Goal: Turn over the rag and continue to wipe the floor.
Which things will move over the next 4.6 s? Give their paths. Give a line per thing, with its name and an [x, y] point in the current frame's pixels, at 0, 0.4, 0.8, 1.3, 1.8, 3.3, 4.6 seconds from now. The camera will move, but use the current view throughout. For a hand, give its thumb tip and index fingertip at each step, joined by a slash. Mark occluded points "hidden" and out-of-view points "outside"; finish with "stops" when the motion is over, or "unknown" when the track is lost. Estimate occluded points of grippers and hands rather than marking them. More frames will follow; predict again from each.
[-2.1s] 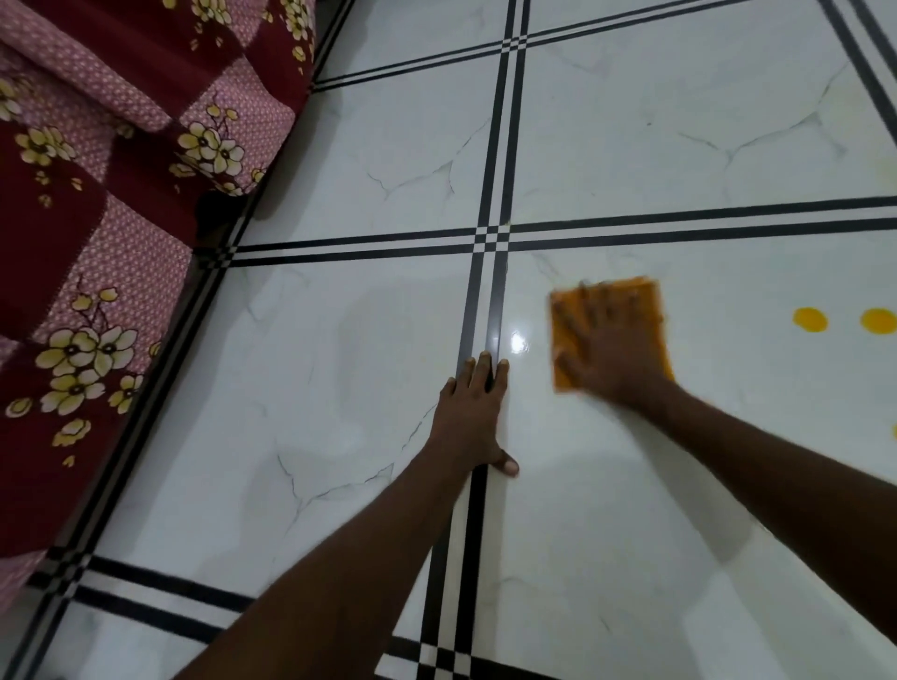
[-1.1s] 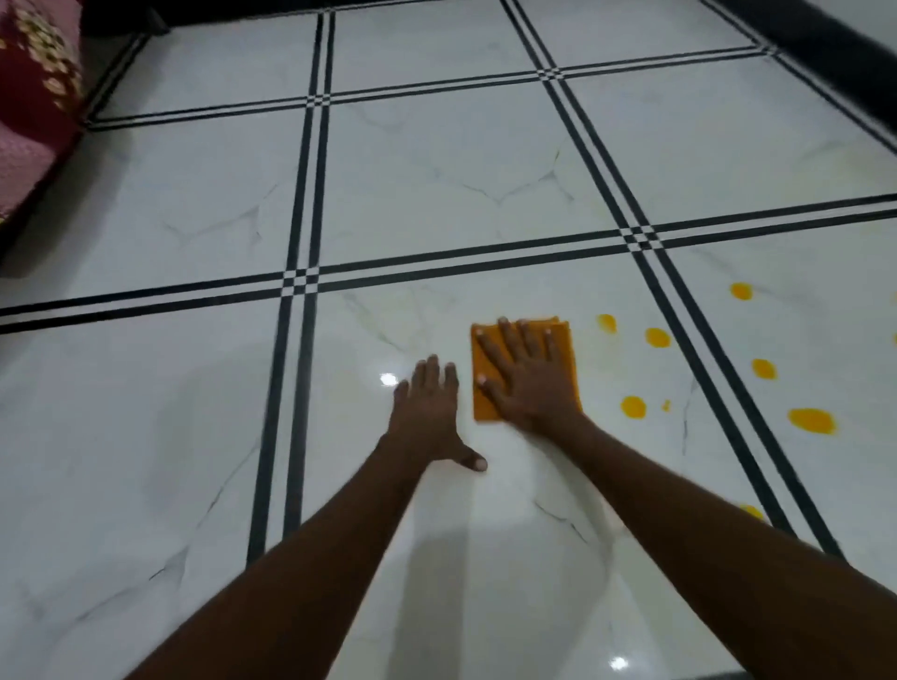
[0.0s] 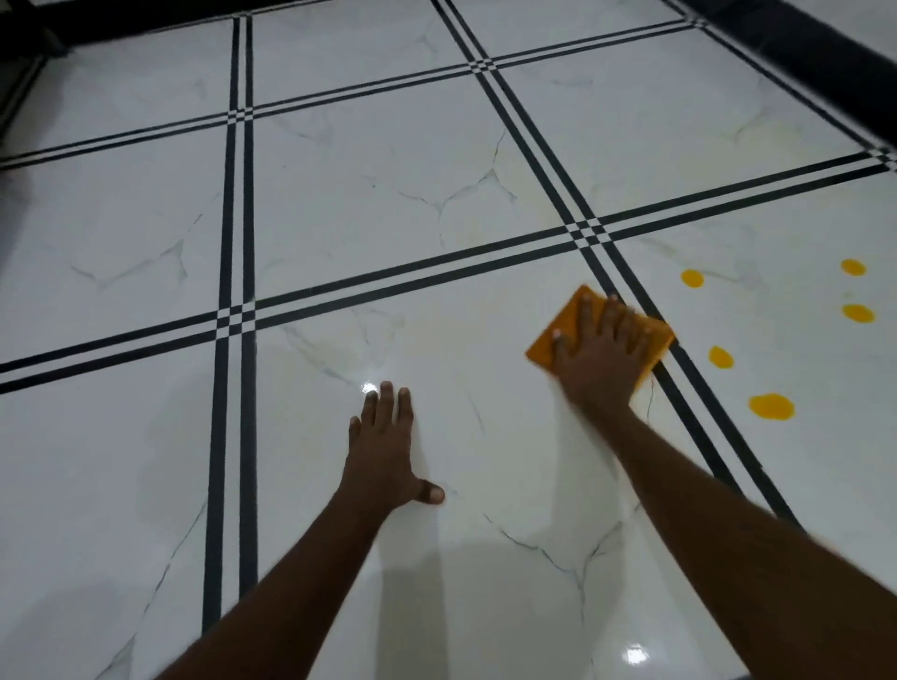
orange rag: [600, 344] [580, 324] [613, 368] [673, 525] [700, 560] [727, 508] [801, 505]
left hand: [446, 490]/[399, 382] [444, 488]/[399, 382] [446, 490]/[398, 381] [541, 543]/[498, 405] [539, 566]/[536, 426] [535, 565]/[536, 428] [543, 522]/[515, 443]
right hand: [562, 330]/[595, 299] [543, 315]/[571, 285] [569, 357]/[603, 319] [614, 511]/[659, 457] [639, 539]/[697, 487] [676, 497]/[705, 443] [851, 480]/[870, 501]

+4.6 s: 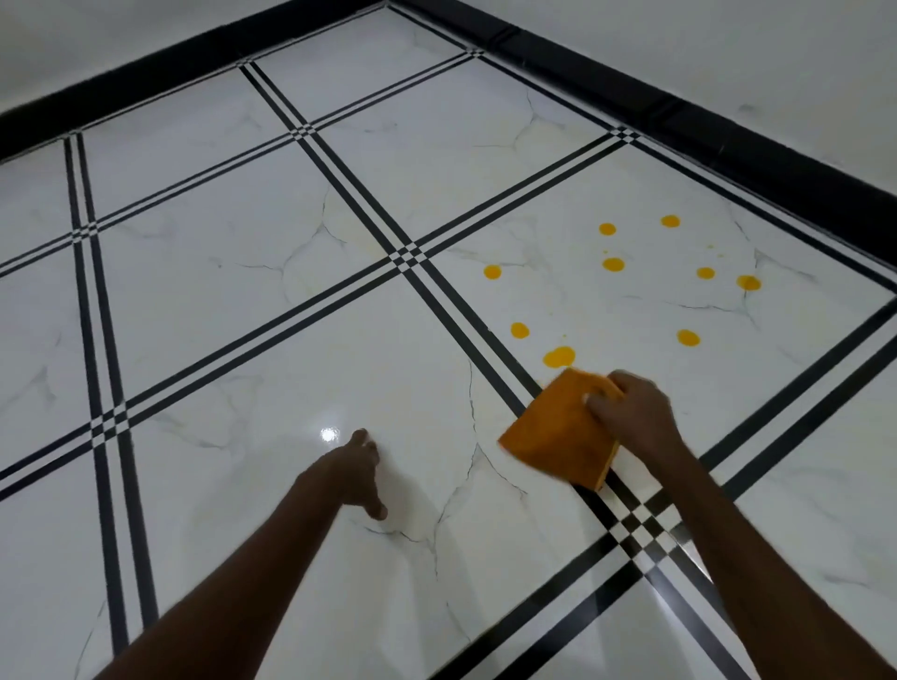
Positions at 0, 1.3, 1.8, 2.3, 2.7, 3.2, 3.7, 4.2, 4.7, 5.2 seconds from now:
orange rag: [565, 429] [550, 403] [535, 359] [546, 287] [492, 294] [521, 328] [647, 351] [719, 415] [732, 304] [772, 282]
left hand: [393, 509]/[371, 453] [449, 412]/[434, 323] [444, 385]/[437, 300] [445, 383]/[435, 300] [447, 382]/[435, 301] [446, 380]/[434, 299] [522, 422]/[515, 338] [521, 422]/[516, 337] [551, 330]/[552, 251] [562, 327]/[553, 244]
right hand: [589, 400]/[603, 410] [522, 403]/[555, 363] [505, 364]/[522, 324] [512, 283]/[547, 268] [461, 298]/[479, 267] [491, 336]/[505, 300] [616, 346]/[636, 329] [679, 407]/[712, 381] [691, 290]/[741, 274] [731, 263]/[788, 258]

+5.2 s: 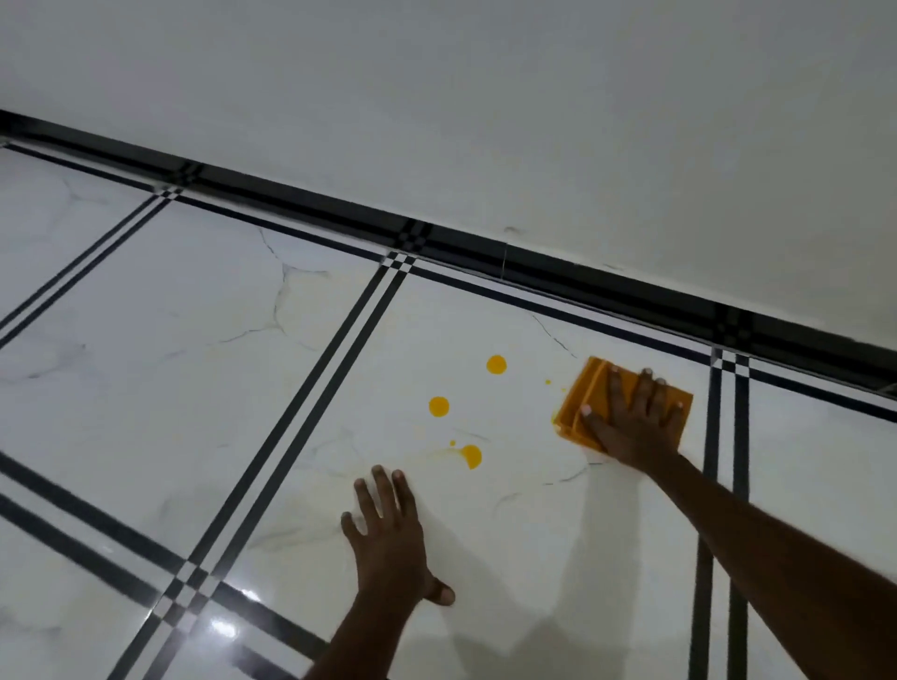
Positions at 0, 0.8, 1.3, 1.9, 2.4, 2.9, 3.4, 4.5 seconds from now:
orange rag: [624, 411] [526, 442] [470, 431] [502, 454] [494, 486] [487, 505] [437, 470] [373, 477]
left hand: [454, 590]/[389, 473] [415, 539]/[364, 440] [406, 539]/[363, 439] [401, 540]/[338, 454] [391, 575]/[338, 468] [388, 573]/[337, 467] [391, 574]/[332, 469] [315, 606]/[266, 514]
right hand: [581, 409]/[618, 369] [496, 449]/[502, 404] [434, 448]/[442, 403] [470, 474]/[473, 423] [462, 513]/[457, 453] [453, 529]/[448, 467] [403, 493]/[402, 438] [337, 507]/[334, 450]

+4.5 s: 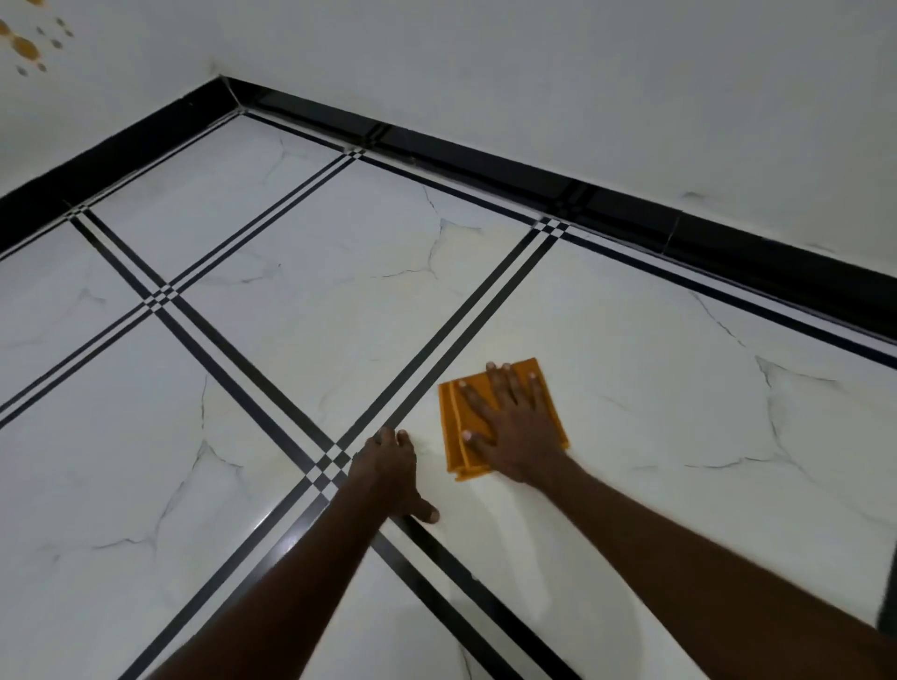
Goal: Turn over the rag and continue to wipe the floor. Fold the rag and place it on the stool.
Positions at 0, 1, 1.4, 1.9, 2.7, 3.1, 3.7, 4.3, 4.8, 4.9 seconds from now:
orange rag: [502, 416] [477, 279] hidden hidden hidden hidden hidden hidden hidden hidden
left hand: [435, 514]/[402, 424] [443, 349]/[423, 349] unknown
right hand: [466, 433]/[468, 385] [474, 283]/[480, 270] unknown

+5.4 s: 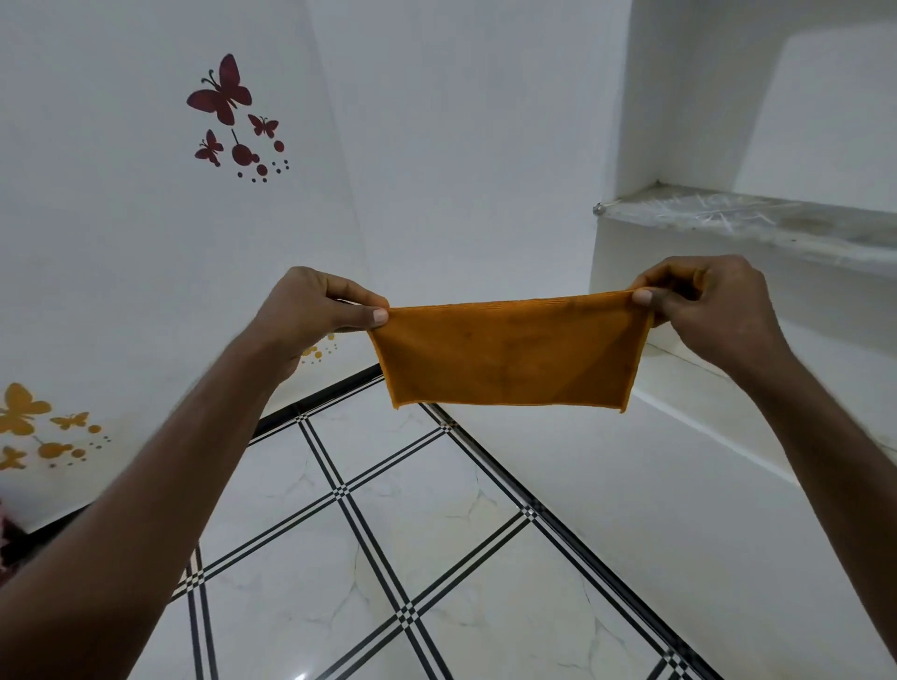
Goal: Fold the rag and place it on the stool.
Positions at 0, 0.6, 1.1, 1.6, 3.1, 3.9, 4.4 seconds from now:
orange rag: [512, 352] [521, 395] [548, 458] [567, 472] hidden hidden hidden
left hand: [384, 315]/[383, 306] [427, 357]/[427, 359] [578, 397]/[552, 396] [514, 380]/[534, 375] unknown
right hand: [635, 290]/[631, 289] [603, 320]/[600, 327] [601, 360]/[561, 392] [626, 417]/[556, 440] unknown

